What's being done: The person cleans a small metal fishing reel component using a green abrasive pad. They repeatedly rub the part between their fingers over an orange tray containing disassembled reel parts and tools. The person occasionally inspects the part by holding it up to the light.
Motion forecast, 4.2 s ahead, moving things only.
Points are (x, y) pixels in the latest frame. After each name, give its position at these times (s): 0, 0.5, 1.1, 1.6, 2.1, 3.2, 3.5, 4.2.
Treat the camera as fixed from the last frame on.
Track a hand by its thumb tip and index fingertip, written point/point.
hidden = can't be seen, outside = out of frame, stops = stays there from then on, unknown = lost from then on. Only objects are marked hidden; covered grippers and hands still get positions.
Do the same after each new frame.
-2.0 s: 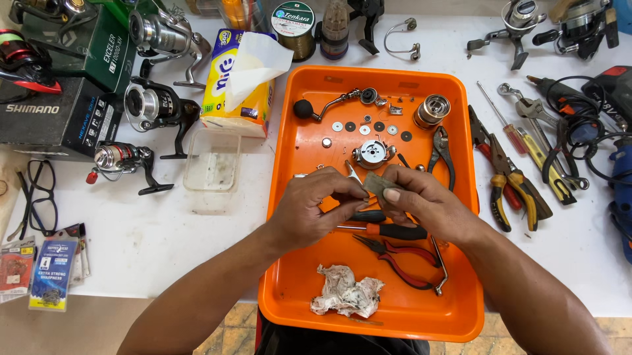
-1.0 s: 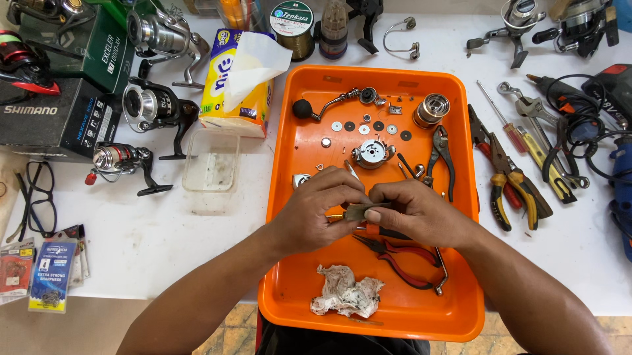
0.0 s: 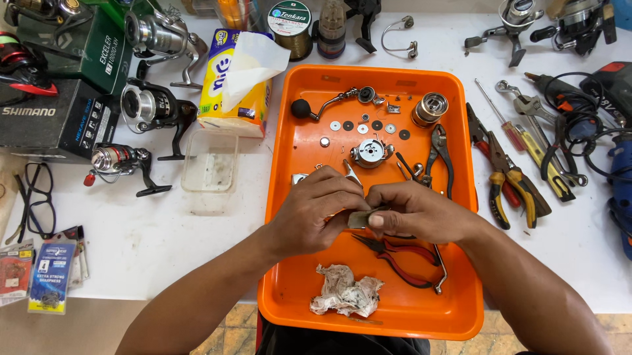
green abrasive pad: (359, 219) (361, 224) (356, 220) (359, 225) (371, 225) (364, 234) (360, 239) (366, 245)
left hand: (362, 207)/(368, 208) (366, 213)/(366, 214) (366, 208)/(368, 211) (367, 212)/(367, 214) (367, 212)/(369, 213) (371, 221)/(371, 220) (374, 225)/(371, 227) (376, 234)/(369, 232)
right hand: (370, 220)/(366, 229) (370, 222)/(369, 231) (368, 219)/(368, 230) (369, 224)/(372, 234) (378, 219)/(373, 233) (375, 227)/(369, 232) (367, 237)/(369, 239) (372, 239)/(367, 246)

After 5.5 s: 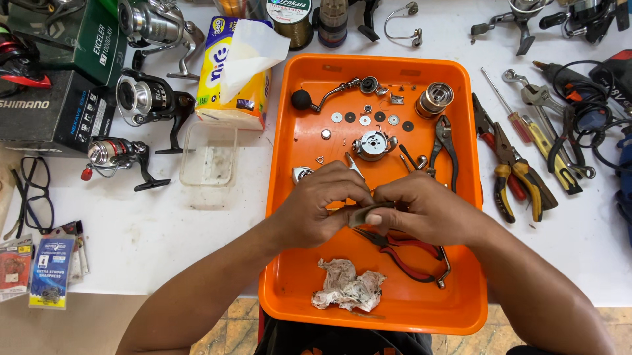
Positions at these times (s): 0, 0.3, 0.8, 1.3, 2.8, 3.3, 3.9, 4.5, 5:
green abrasive pad: (359, 216) (358, 220) (358, 221) (357, 220) (361, 201) (368, 212) (368, 220) (385, 203) (380, 198)
left hand: (372, 212)/(371, 208) (374, 215)/(371, 213) (370, 212)/(368, 213) (368, 211)/(368, 212) (365, 201)/(368, 195) (374, 208)/(373, 204) (377, 214)/(374, 208) (368, 205)/(368, 200) (368, 204)/(370, 197)
right hand: (370, 216)/(372, 226) (371, 220)/(363, 227) (367, 219)/(365, 230) (367, 219)/(362, 228) (376, 196)/(366, 205) (377, 205)/(368, 220) (377, 210)/(378, 226) (395, 194)/(385, 211) (393, 191)/(392, 209)

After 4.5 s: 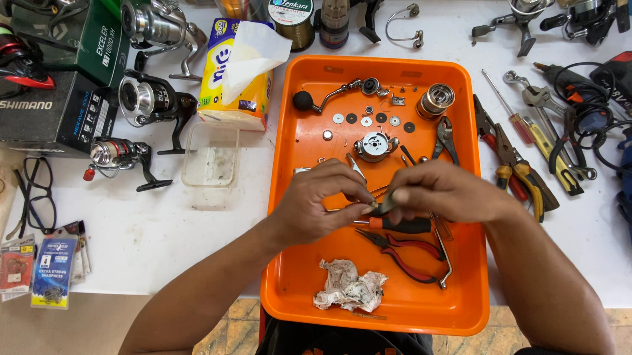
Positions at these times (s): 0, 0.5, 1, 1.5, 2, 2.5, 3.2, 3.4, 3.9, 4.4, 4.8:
green abrasive pad: (386, 203) (381, 198) (364, 216) (364, 221) (371, 222) (369, 223) (382, 185) (375, 197) (371, 185) (365, 202) (370, 196)
left hand: (369, 205)/(370, 201) (369, 204)/(371, 197) (374, 210)/(374, 206) (380, 215)/(376, 210) (375, 211)/(376, 209) (376, 216)/(375, 210) (366, 205)/(367, 198) (367, 204)/(371, 197) (365, 199)/(368, 191) (370, 198)/(373, 192) (365, 197)/(370, 194)
right hand: (396, 194)/(386, 211) (394, 191)/(393, 209) (376, 208)/(364, 219) (374, 211)/(374, 229) (375, 212)/(374, 232) (372, 213)/(369, 232) (396, 185)/(390, 207) (388, 196)/(384, 214) (383, 185)/(382, 206) (373, 198)/(371, 215) (377, 191)/(381, 216)

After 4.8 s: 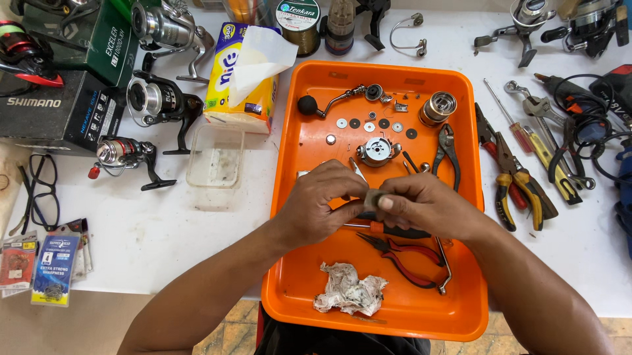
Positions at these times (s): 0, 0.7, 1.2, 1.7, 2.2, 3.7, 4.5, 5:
green abrasive pad: (372, 200) (364, 205) (362, 208) (364, 211) (371, 208) (372, 220) (387, 200) (369, 212)
left hand: (368, 201)/(373, 198) (370, 208)/(376, 200) (370, 212)/(374, 203) (370, 214)/(376, 205) (369, 208)/(374, 202) (379, 214)/(377, 213) (370, 205)/(374, 201) (375, 209)/(379, 206)
right hand: (379, 196)/(383, 220) (370, 204)/(386, 224) (372, 206)/(377, 228) (372, 208)/(377, 229) (377, 206)/(370, 224) (380, 219)/(385, 235) (395, 202)/(385, 206) (375, 213)/(371, 212)

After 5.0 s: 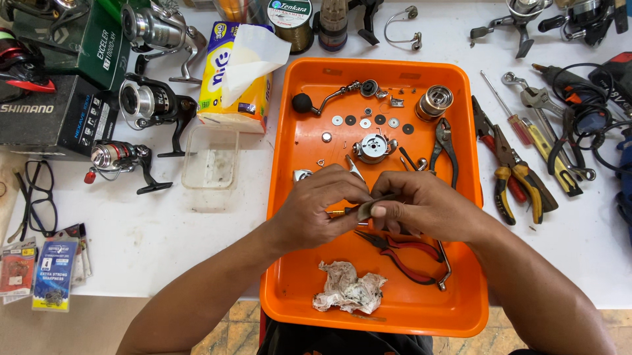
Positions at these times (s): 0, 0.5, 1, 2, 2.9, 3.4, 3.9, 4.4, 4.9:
green abrasive pad: (365, 210) (361, 216) (376, 222) (384, 190) (363, 211) (369, 216) (372, 220) (400, 181) (384, 198)
right hand: (372, 210)/(368, 209) (366, 214)/(366, 218) (379, 217)/(369, 222) (397, 183)/(386, 190) (368, 205)/(371, 211) (375, 215)/(372, 219) (375, 216)/(374, 225) (412, 176)/(399, 188) (391, 196)/(382, 196)

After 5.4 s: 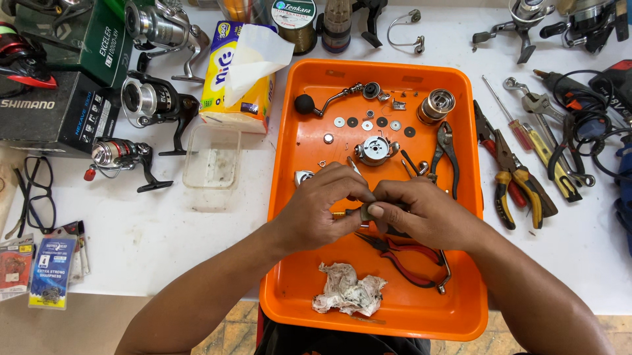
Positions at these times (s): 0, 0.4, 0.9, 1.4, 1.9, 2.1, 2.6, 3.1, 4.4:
green abrasive pad: (366, 211) (366, 217) (368, 223) (368, 221) (372, 219) (369, 219) (369, 226) (372, 225) (375, 222)
left hand: (369, 208)/(373, 201) (374, 212)/(373, 208) (376, 217)/(375, 213) (378, 218)/(376, 214) (375, 216)/(374, 211) (377, 216)/(378, 212) (376, 220)/(377, 216) (375, 217)/(377, 215) (373, 214)/(375, 211)
right hand: (375, 203)/(370, 217) (376, 209)/(372, 221) (374, 217)/(370, 228) (373, 214)/(371, 229) (374, 212)/(366, 225) (374, 215)/(371, 225) (376, 218)/(373, 231) (376, 217)/(372, 232) (382, 214)/(371, 227)

